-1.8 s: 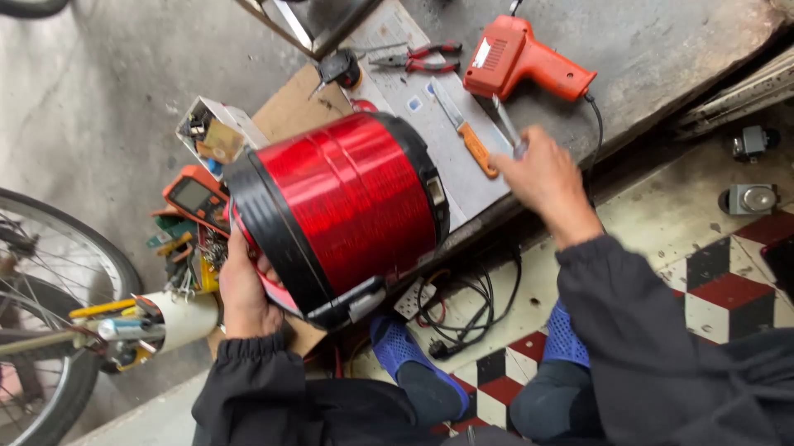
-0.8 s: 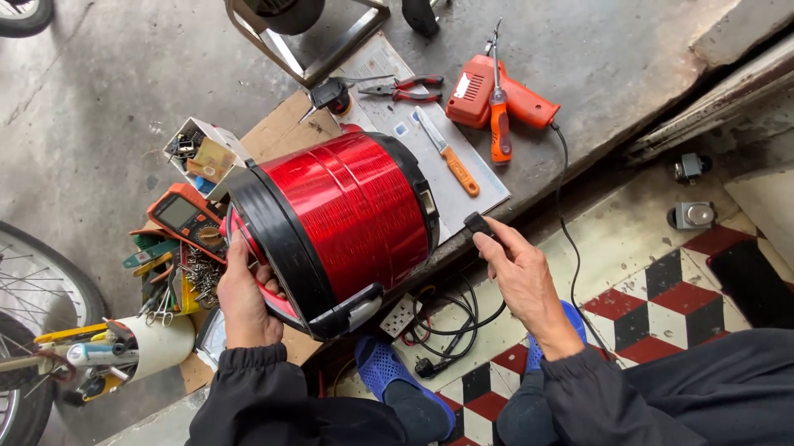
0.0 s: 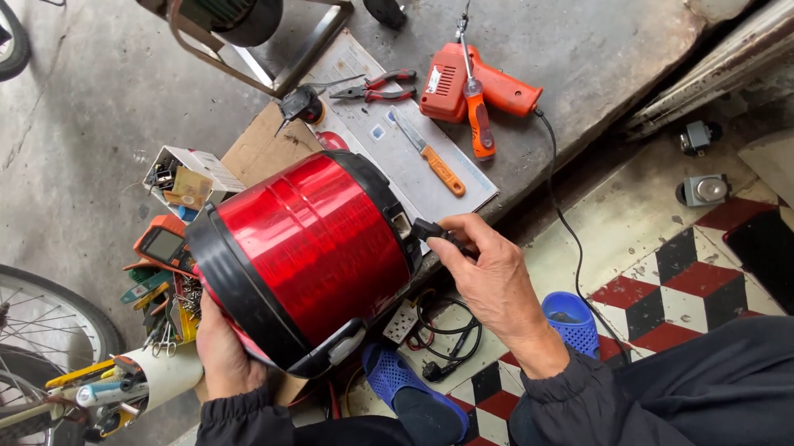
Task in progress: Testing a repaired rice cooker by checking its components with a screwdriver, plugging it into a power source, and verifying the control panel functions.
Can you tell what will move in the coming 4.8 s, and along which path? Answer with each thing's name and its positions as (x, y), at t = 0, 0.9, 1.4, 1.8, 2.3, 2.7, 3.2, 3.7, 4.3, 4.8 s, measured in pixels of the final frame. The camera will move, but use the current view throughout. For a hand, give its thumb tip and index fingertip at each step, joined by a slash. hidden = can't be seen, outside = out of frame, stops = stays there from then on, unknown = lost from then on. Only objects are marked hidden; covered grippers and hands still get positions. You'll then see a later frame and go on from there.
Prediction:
red and black rice cooker: (304, 260) (305, 261) (312, 260) (322, 248) (329, 245) (335, 238) (332, 229) (332, 178) (325, 171) (325, 171)
black power cord: (469, 332) (450, 324) (449, 337) (452, 350) (455, 372) (446, 362) (437, 329) (447, 297) (406, 311) (460, 285)
left hand: (215, 274)/(232, 277) (213, 280)/(230, 277) (205, 271)/(229, 309) (214, 266)/(235, 286) (219, 263)/(244, 279) (232, 255)/(257, 268) (231, 245)/(247, 263) (284, 151)/(300, 160) (190, 251)/(228, 228) (403, 334)/(387, 322)
right hand: (432, 246)/(436, 234) (427, 244)/(426, 231) (422, 245)/(423, 215) (426, 235)/(433, 219) (407, 228)/(425, 247) (408, 212)/(436, 232) (426, 196)/(450, 222) (443, 207)/(442, 211) (422, 234)/(442, 265) (455, 378)/(450, 373)

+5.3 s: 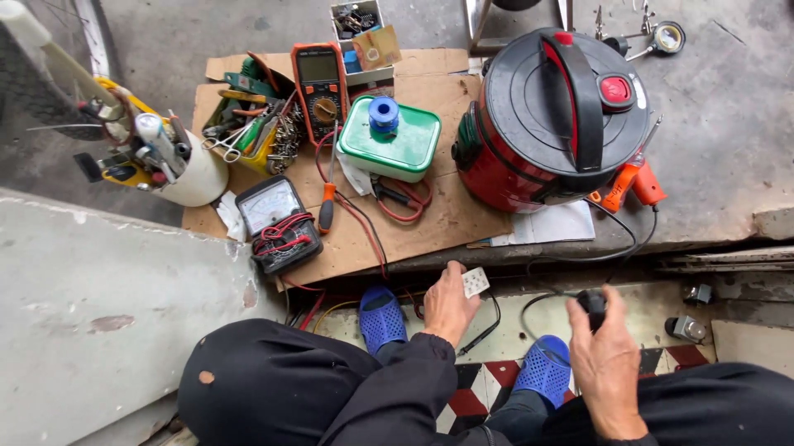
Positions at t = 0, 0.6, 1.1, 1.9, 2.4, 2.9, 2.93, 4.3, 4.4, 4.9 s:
red and black rice cooker: (550, 124) (550, 124) (550, 124) (550, 124) (540, 126) (531, 177) (530, 180) (568, 148) stops
black power cord: (558, 279) (540, 252) (535, 249) (496, 313) (546, 271) stops
white power strip: (471, 282) (456, 279) (472, 287) (468, 281) (477, 299) stops
left hand: (473, 296)/(462, 276) (432, 256)/(453, 226) (454, 268)/(471, 236) (443, 253)/(461, 241) (402, 263)/(406, 252) (488, 267)/(441, 219) (495, 271)/(444, 219) (579, 226)/(511, 157) (578, 226)/(511, 157) (577, 207)/(498, 150)
right hand: (572, 305)/(602, 289) (488, 284)/(488, 255) (485, 292)/(492, 267) (468, 278)/(469, 265) (566, 94)/(590, 72) (599, 138)/(587, 94) (595, 138)/(584, 94) (657, 65)/(615, 81) stops

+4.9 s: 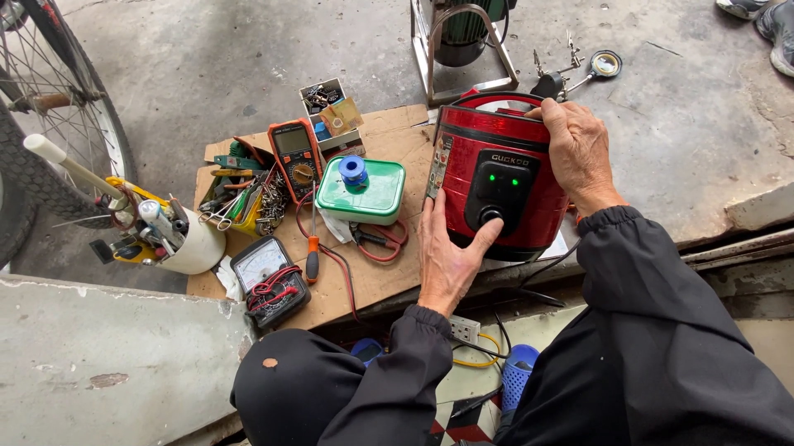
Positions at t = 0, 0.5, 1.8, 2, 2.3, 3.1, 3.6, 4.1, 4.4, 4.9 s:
left hand: (503, 227)/(438, 188) (502, 209)/(434, 185) (501, 242)/(456, 171) (502, 241)/(455, 171) (502, 241)/(453, 172) (496, 210)/(435, 167) (498, 213)/(436, 167) (503, 242)/(438, 169) (502, 246)/(440, 171) (492, 230)/(439, 173)

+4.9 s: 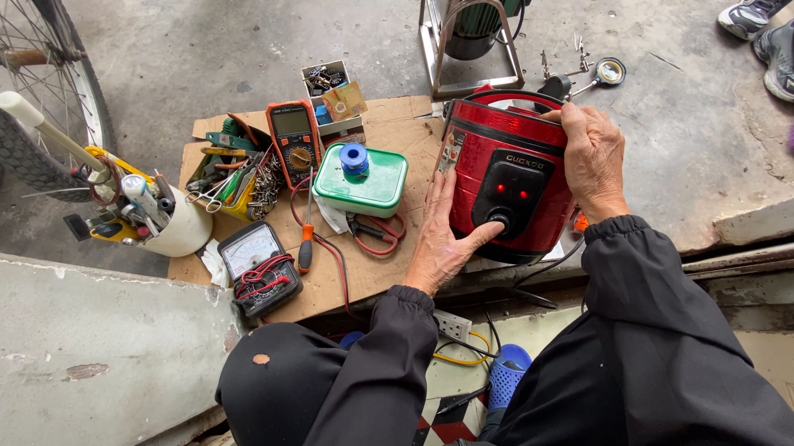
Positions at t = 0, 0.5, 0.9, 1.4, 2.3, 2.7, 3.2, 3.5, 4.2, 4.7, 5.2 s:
left hand: (503, 231)/(450, 168) (499, 218)/(448, 168) (514, 218)/(446, 166) (512, 244)/(446, 168) (509, 212)/(446, 166) (509, 213)/(444, 166) (510, 217)/(443, 165) (509, 227)/(443, 166) (501, 238)/(447, 166) (503, 237)/(448, 165) (503, 225)/(448, 167)

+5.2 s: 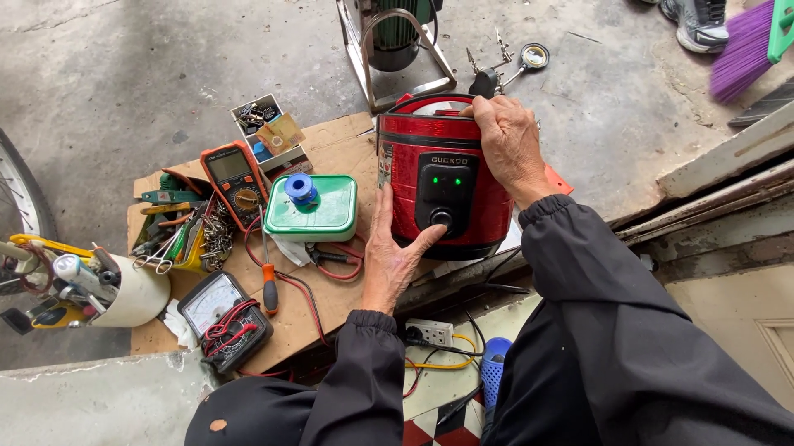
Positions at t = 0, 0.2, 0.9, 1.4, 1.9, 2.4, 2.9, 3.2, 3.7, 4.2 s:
left hand: (446, 229)/(385, 182) (442, 213)/(383, 181) (447, 213)/(381, 182) (448, 219)/(380, 183) stops

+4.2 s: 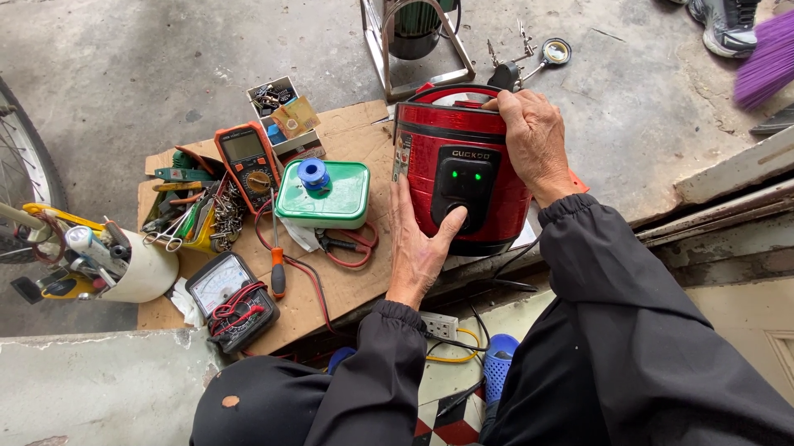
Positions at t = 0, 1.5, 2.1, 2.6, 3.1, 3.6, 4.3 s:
left hand: (467, 213)/(399, 174) (465, 215)/(398, 174) (474, 237)/(400, 173) (477, 234)/(400, 173) (466, 211)/(397, 174) (463, 212)/(398, 174) (460, 231)/(402, 176)

